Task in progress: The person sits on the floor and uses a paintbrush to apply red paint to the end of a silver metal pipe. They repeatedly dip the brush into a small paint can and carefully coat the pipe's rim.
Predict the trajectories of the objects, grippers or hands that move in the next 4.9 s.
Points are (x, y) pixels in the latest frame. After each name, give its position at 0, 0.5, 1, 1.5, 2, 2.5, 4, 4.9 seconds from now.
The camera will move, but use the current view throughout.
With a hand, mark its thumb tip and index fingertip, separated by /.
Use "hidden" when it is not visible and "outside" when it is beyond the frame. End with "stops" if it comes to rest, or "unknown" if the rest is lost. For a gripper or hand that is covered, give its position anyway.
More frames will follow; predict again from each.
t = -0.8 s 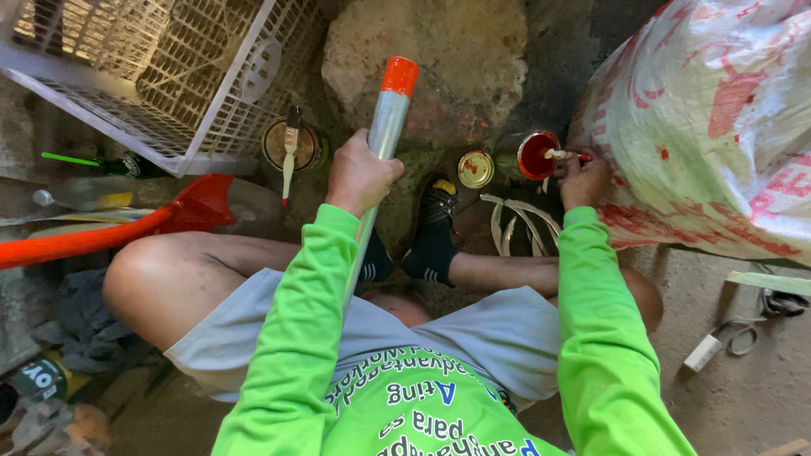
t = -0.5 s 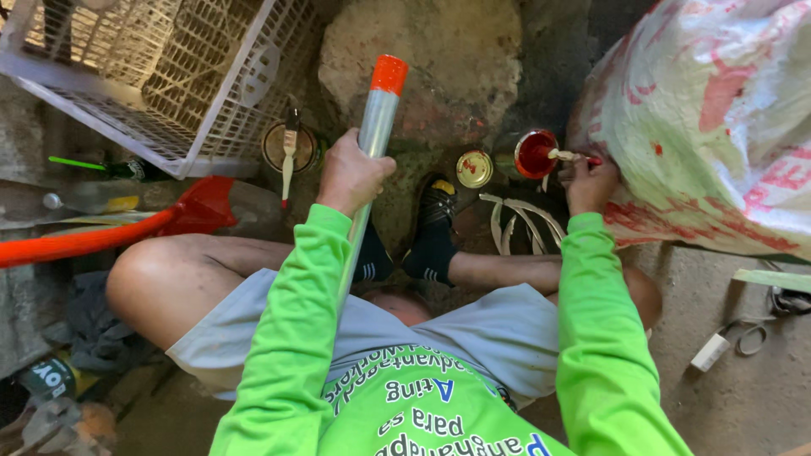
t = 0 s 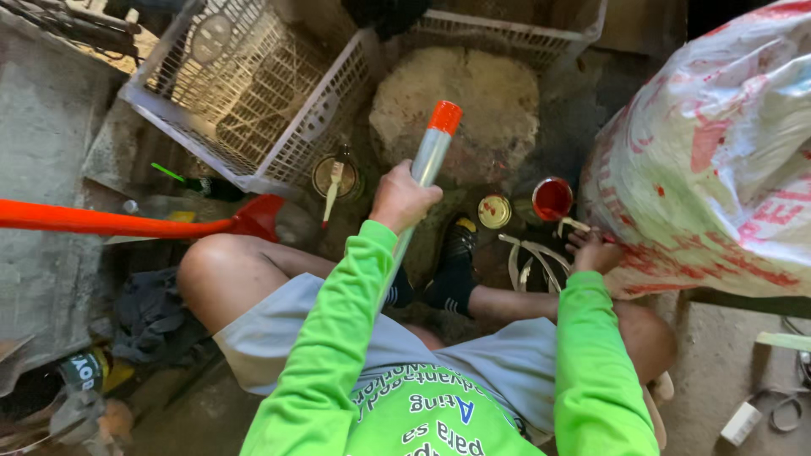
silver metal pipe with red end: (411, 203) (403, 206) (401, 203) (393, 208) (401, 201) (407, 195) (387, 187) (386, 204)
cream-handled paintbrush with red-coated bristles: (582, 227) (591, 221) (515, 156) (488, 155) (491, 142) (471, 125) (488, 134) (492, 147)
left hand: (436, 188)/(416, 169) (430, 189)/(418, 177) (429, 191)/(419, 181) (423, 192)/(416, 179) (424, 190)/(411, 180) (429, 193)/(410, 178) (414, 185)/(384, 169) (412, 192)/(404, 178)
right hand: (595, 220)/(590, 223) (615, 229)/(609, 225) (553, 167)/(539, 155) (523, 161)/(510, 149) (518, 139)/(504, 133) (495, 117)/(480, 115) (519, 132)/(503, 126) (523, 143)/(508, 137)

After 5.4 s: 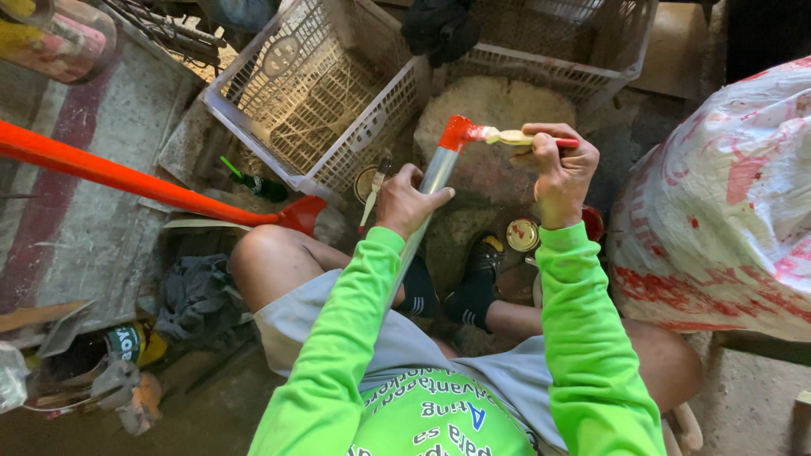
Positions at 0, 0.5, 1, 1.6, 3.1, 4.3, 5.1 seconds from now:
cream-handled paintbrush with red-coated bristles: (516, 137) (517, 140) (521, 119) (527, 143) (520, 158) (538, 161) (507, 138)
right hand: (541, 135)/(527, 131) (541, 139)/(529, 135) (549, 114)/(535, 111) (556, 140)/(541, 136) (547, 157)/(534, 152) (563, 159)/(550, 154) (527, 130)/(515, 128)

